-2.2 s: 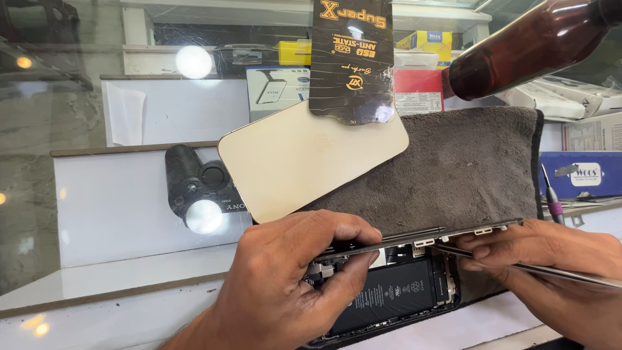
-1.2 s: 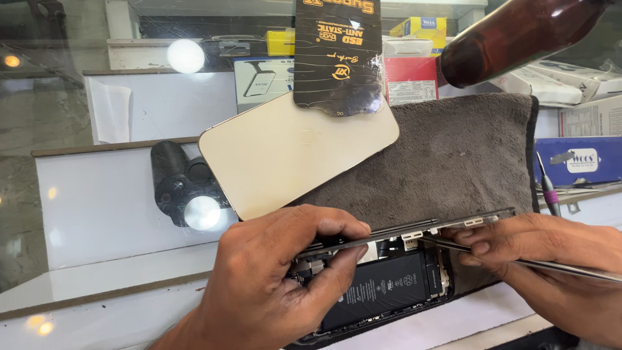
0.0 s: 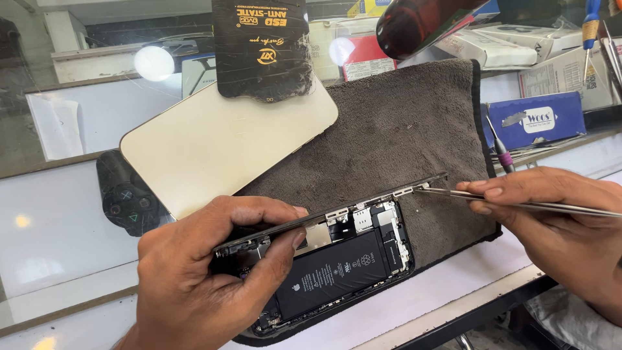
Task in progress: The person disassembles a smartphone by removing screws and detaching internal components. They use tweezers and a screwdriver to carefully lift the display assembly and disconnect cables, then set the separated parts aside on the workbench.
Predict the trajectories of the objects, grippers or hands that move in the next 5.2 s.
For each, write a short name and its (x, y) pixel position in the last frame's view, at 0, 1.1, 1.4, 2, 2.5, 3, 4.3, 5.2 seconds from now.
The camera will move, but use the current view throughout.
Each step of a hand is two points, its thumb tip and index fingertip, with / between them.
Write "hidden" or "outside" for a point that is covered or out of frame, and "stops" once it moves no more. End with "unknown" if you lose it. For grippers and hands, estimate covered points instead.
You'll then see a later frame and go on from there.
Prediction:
curved metal tweezers: (535, 206) (562, 222) (586, 312) (492, 307) (486, 297) (476, 295) (471, 302) (471, 299)
right hand: (486, 205)/(490, 195) (591, 225)/(571, 215) (553, 265)/(545, 260) (427, 270)/(429, 270) (423, 265)/(414, 253) (419, 267)/(409, 255) (413, 267)/(415, 258) (414, 268)/(412, 256)

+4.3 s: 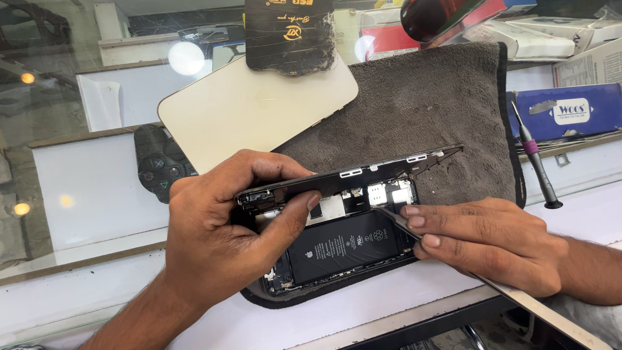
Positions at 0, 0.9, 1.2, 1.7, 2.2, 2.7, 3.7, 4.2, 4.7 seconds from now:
curved metal tweezers: (486, 280) (477, 272) (473, 271) (474, 284) (545, 301) (602, 269) (602, 266) (591, 246) (598, 198)
small L-shaped metal bracket: hidden hidden hidden hidden (434, 214) (482, 168) (472, 170) stops
right hand: (428, 246)/(430, 234) (429, 247)/(427, 233) (429, 250)/(426, 236) (436, 256)/(432, 245) (501, 285)/(496, 273) (533, 228)/(536, 221) (554, 215)/(563, 198) (560, 179)/(569, 171) (572, 153)/(581, 151)

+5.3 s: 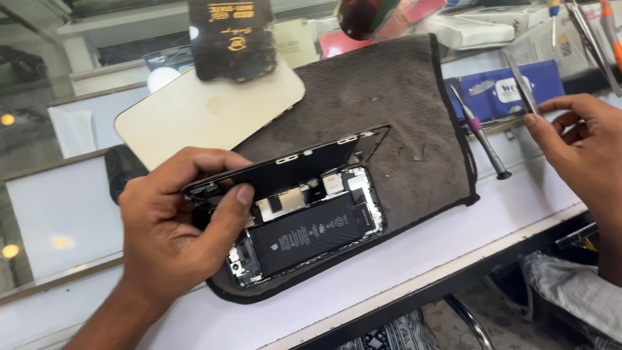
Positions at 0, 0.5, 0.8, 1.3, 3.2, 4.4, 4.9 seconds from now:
straight metal tweezers with holes: hidden hidden hidden hidden hidden (391, 198) (393, 217)
left hand: (248, 187)/(248, 171) (248, 186)/(249, 171) (247, 185)/(248, 168) (241, 183)/(242, 164) (243, 188)/(245, 175) (243, 197)/(245, 183) (244, 195)/(244, 185)
right hand: (532, 121)/(545, 109) (518, 129)/(540, 111) (536, 117)/(549, 105) (528, 117)/(537, 93) (511, 201)/(501, 172) (403, 217)/(381, 190) (405, 237)/(378, 203)

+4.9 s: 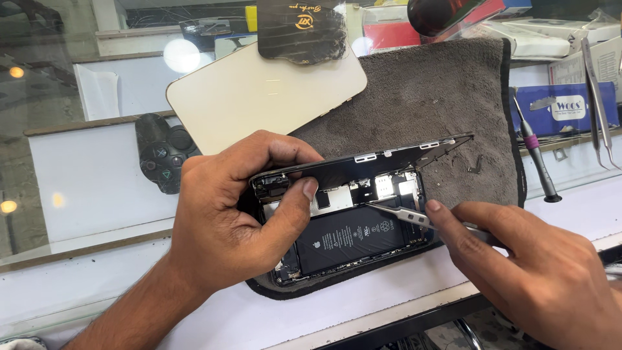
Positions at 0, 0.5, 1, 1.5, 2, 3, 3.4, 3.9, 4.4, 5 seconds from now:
straight metal tweezers with holes: (447, 226) (447, 213) (442, 210) (447, 211) outside (619, 166) outside outside stops
left hand: (309, 184)/(310, 173) (307, 186)/(311, 174) (307, 186)/(311, 174) (308, 186)/(312, 174) (312, 183)/(314, 165) (306, 183)/(309, 169) (307, 182)/(313, 166) (310, 171)/(310, 153) (309, 172)/(311, 156) (310, 172)/(313, 158)
right hand: (455, 248)/(433, 209) (443, 234)/(426, 203) (447, 234)/(426, 204) (456, 229)/(432, 203) outside (577, 136)/(594, 111) (582, 137)/(599, 112) outside (560, 168)/(568, 148) (490, 178)/(546, 179)

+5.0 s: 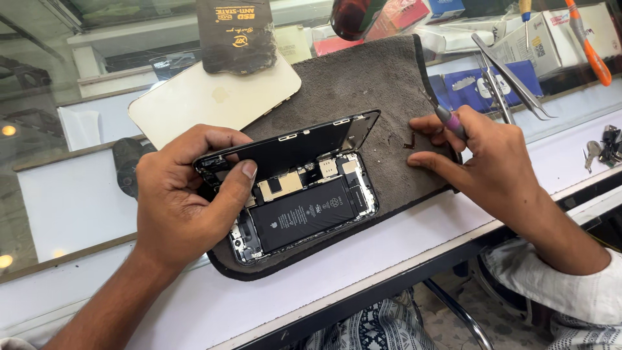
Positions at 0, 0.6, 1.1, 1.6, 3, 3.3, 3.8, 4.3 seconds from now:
black phone display assembly: (289, 151) (286, 152) (287, 152) (284, 158) (272, 160) (271, 159) (261, 164) (254, 167)
screwdriver with purple collar: (453, 122) (437, 140) (465, 128) (376, 197) (310, 170) (311, 172) (306, 178) (305, 173)
left hand: (247, 165)/(249, 153) (247, 166)/(248, 154) (246, 169)/(247, 157) (243, 171)/(244, 159) (235, 177)/(238, 161) stops
right hand: (416, 156)/(455, 148) (400, 165)/(404, 141) (432, 156)/(445, 136) (438, 220)/(403, 199) (352, 170)/(302, 168) (337, 196)/(308, 174) (351, 180)/(310, 169) (326, 194)/(311, 168)

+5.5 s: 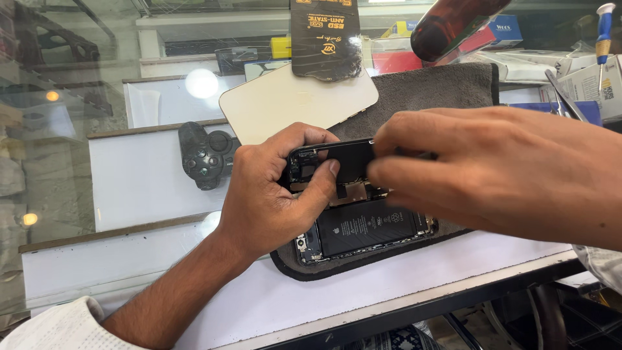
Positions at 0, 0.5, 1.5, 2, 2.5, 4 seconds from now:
black phone display assembly: (352, 159) (362, 157) (360, 159) (374, 155) (369, 152) (357, 155)
screwdriver with purple collar: hidden hidden (389, 174) (450, 175) (518, 135) (490, 137)
left hand: (333, 166)/(336, 152) (333, 165)/(337, 152) (334, 169)/(338, 156) (333, 165)/(336, 153) (331, 162)/(332, 149) (319, 161)/(317, 147)
right hand: (413, 200)/(383, 173) (435, 195)/(393, 172) (442, 207)/(401, 186) (501, 208)/(462, 183) (544, 151)/(532, 139) (501, 149)/(503, 131)

